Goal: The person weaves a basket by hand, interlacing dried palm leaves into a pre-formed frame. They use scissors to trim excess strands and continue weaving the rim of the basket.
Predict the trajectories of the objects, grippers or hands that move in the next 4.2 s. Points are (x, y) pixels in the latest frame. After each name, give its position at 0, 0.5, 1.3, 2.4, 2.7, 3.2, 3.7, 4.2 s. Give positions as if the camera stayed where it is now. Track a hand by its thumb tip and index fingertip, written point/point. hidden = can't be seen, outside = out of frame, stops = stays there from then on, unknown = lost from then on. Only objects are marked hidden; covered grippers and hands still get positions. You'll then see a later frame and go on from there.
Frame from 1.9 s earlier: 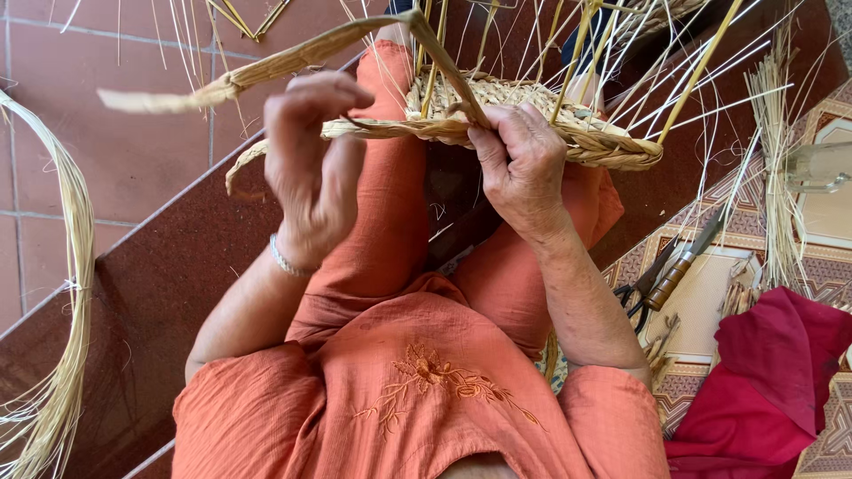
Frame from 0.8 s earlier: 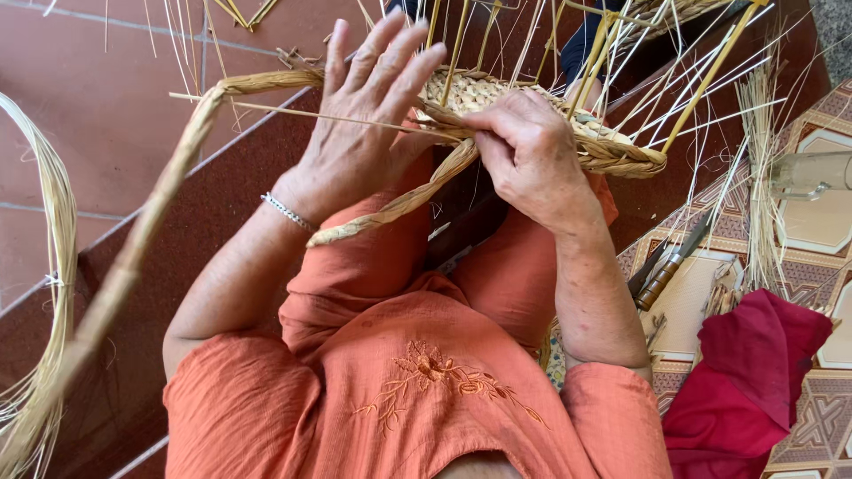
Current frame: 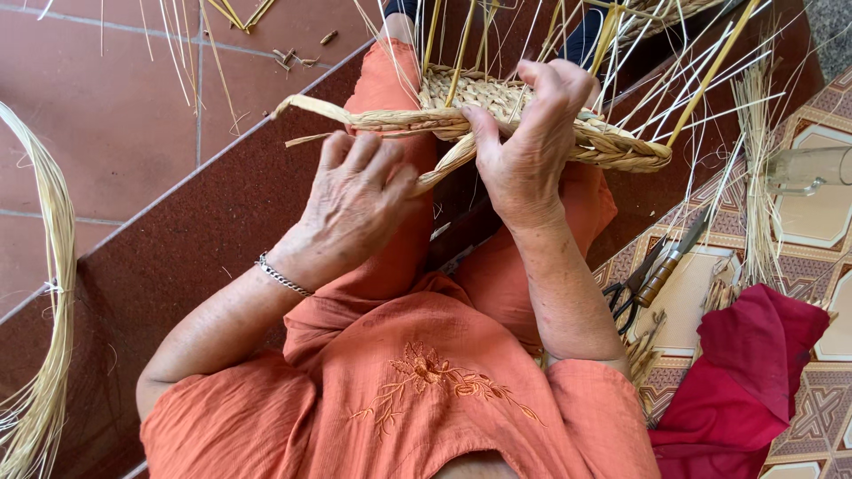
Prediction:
partly woven basket on yellow frame: (539, 104) (550, 108) (558, 103) (514, 90) (543, 96) (551, 103) (554, 111) (567, 114)
left hand: (411, 192)/(408, 165) (381, 44)/(397, 42) (410, 43)/(422, 53) (307, 39)/(322, 55) (311, 43)/(333, 72) (380, 99)/(383, 116) (424, 162)/(405, 123) (428, 110)/(419, 98)
right hand: (469, 104)/(530, 63) (455, 123)/(468, 108) (465, 112)/(475, 99) (472, 118)/(515, 106) (460, 102)/(456, 87) (456, 89)/(463, 73) (448, 104)/(460, 87) (468, 100)/(472, 91)

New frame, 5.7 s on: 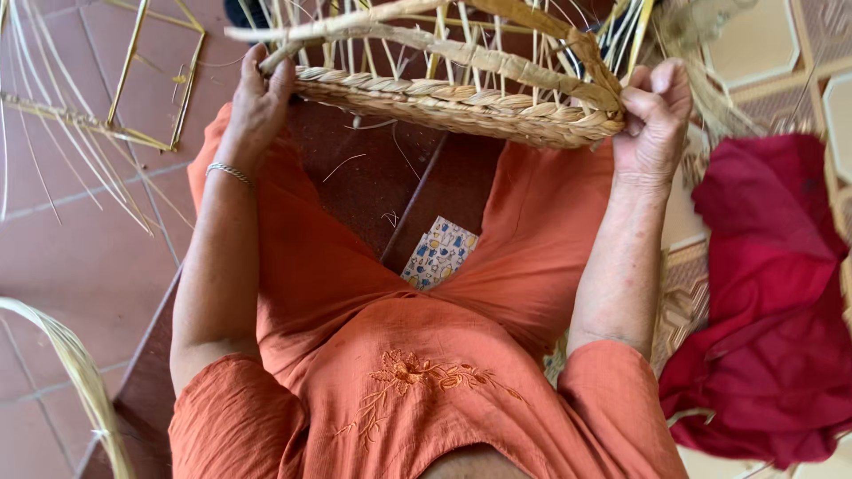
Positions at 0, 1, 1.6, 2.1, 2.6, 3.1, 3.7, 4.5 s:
partly woven basket on yellow frame: (446, 93) (471, 99) (483, 95) (490, 89) (502, 95) (485, 91) (496, 99) (603, 123)
left hand: (290, 66)/(257, 44) (490, 167)/(512, 150) (583, 224)/(610, 202) (596, 169)/(597, 158) (589, 176)/(599, 144) (592, 142)/(593, 122) (597, 140)/(598, 135) (619, 158)/(645, 140)
right hand: (632, 93)/(665, 88) (623, 150)/(633, 141) (633, 145)/(638, 134) (631, 151)/(631, 140) (612, 156)/(621, 154) (603, 179)/(620, 165) (656, 136)/(668, 140) (659, 302)/(662, 305)

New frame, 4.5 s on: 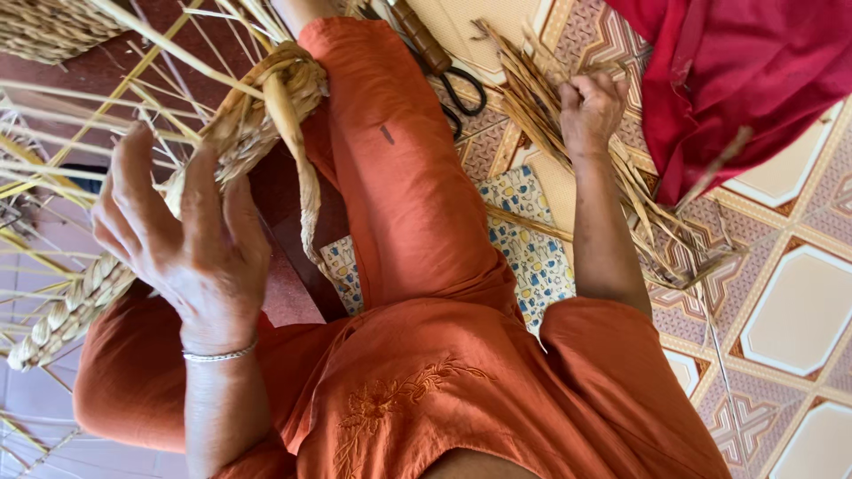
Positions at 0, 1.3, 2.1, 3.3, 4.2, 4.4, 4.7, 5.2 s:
partly woven basket on yellow frame: (153, 200) (99, 255) (114, 245) (125, 237) (120, 238) (114, 240) (134, 236) (145, 232)
dried palm leaf strand: (636, 200) (227, 162) (253, 154) (235, 189) (279, 209) (274, 218) (281, 201) (285, 202)
left hand: (236, 172)/(214, 148) (222, 153)/(192, 148) (286, 137)/(258, 129) (222, 172)/(213, 158) (232, 212)/(165, 186) (212, 199)/(185, 194) (271, 235)/(256, 255) (248, 242)/(205, 235)
right hand: (560, 88)/(564, 87) (275, 109)/(281, 102) (283, 97)/(293, 96) (277, 130)/(259, 120) (263, 146)/(251, 145) (243, 169)/(243, 142) (239, 115)/(269, 119) (234, 97)/(238, 85)

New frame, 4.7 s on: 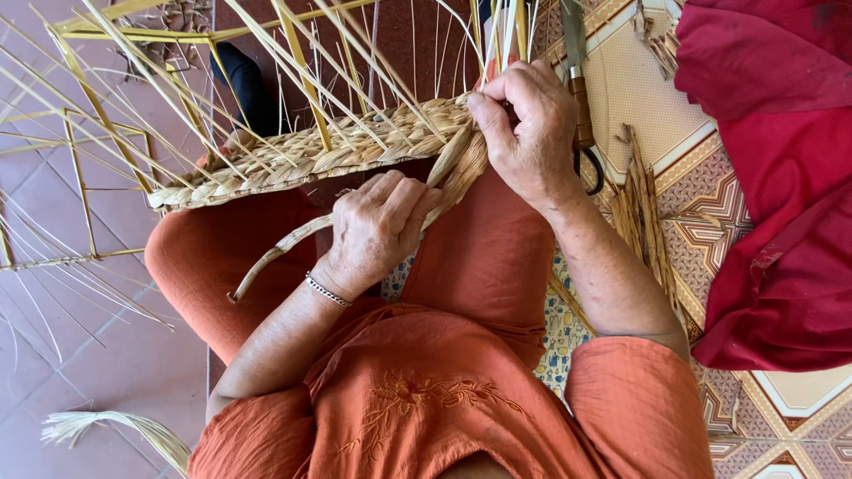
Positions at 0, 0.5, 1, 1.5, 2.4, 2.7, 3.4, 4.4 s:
dried palm leaf strand: (459, 173) (450, 175) (413, 161) (372, 109) (329, 197) (345, 160) (343, 171) (364, 90)
left hand: (436, 194)/(412, 203) (410, 189)/(398, 165) (404, 174)/(392, 156) (411, 136)/(407, 102) (427, 190)/(420, 139) (400, 154)/(384, 105) (432, 203)/(404, 161) (384, 92)/(372, 68)
right hand: (476, 92)/(492, 108) (475, 76)/(489, 70) (469, 146)/(456, 122) (455, 114)/(462, 95) (439, 122)/(440, 118) (436, 128)/(450, 123) (440, 88)/(438, 69) (438, 105)/(435, 103)

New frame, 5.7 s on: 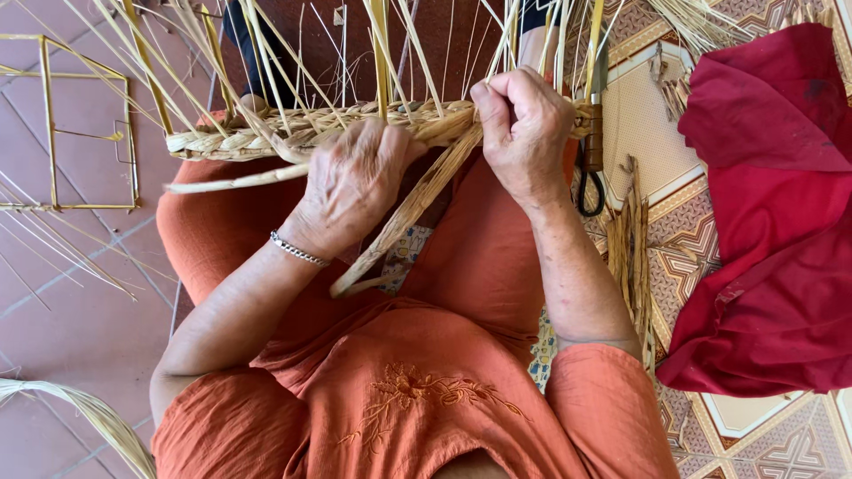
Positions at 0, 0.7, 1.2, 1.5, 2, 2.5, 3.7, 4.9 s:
dried palm leaf strand: (415, 202) (402, 181) (367, 127) (417, 137) (366, 84) (277, 195) (264, 193) (269, 198)
left hand: (417, 150)/(393, 152) (421, 189)/(431, 155) (419, 105)/(410, 65) (412, 84)/(422, 86) (420, 140)/(397, 87) (381, 151)/(380, 158) (419, 95)/(391, 108) (408, 169)/(401, 148)
right hand: (478, 85)/(489, 105) (469, 83)/(464, 80) (466, 105)/(467, 104) (467, 97)/(468, 98) (459, 114)/(459, 112) (454, 91)/(466, 106) (448, 111)/(453, 108) (432, 92)/(436, 92)

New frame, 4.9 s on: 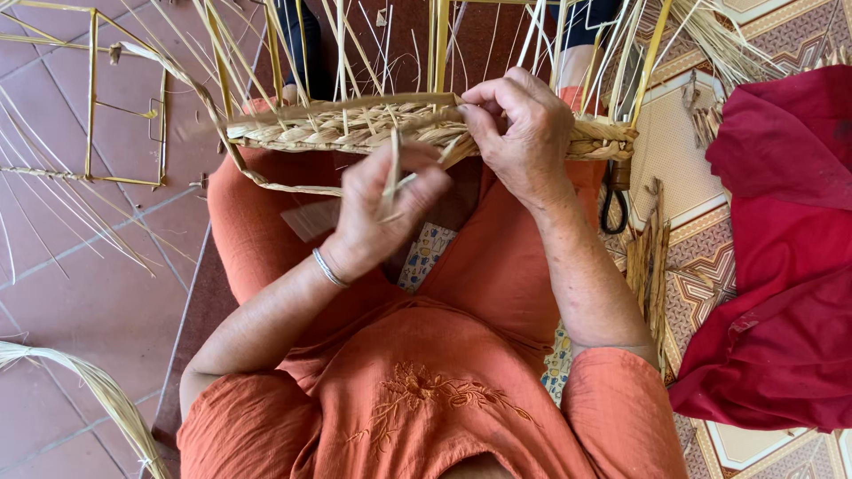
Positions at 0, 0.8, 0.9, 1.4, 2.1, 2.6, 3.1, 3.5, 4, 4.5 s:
partly woven basket on yellow frame: (429, 117) (430, 115) (430, 112) (424, 102) (405, 71) (405, 70) (407, 68) (411, 68) (416, 63) (420, 67)
dried palm leaf strand: (300, 189) (295, 192) (299, 191) (260, 158) hidden hidden hidden hidden hidden hidden
left hand: (442, 173)/(437, 152) (406, 157)/(408, 141) (403, 166)/(412, 148) (465, 15)/outside outside outside outside outside outside outside
right hand: (470, 99)/(475, 99) (464, 101)/(481, 114) (467, 98)/(483, 114) (465, 106)/(473, 101) outside outside outside outside outside outside

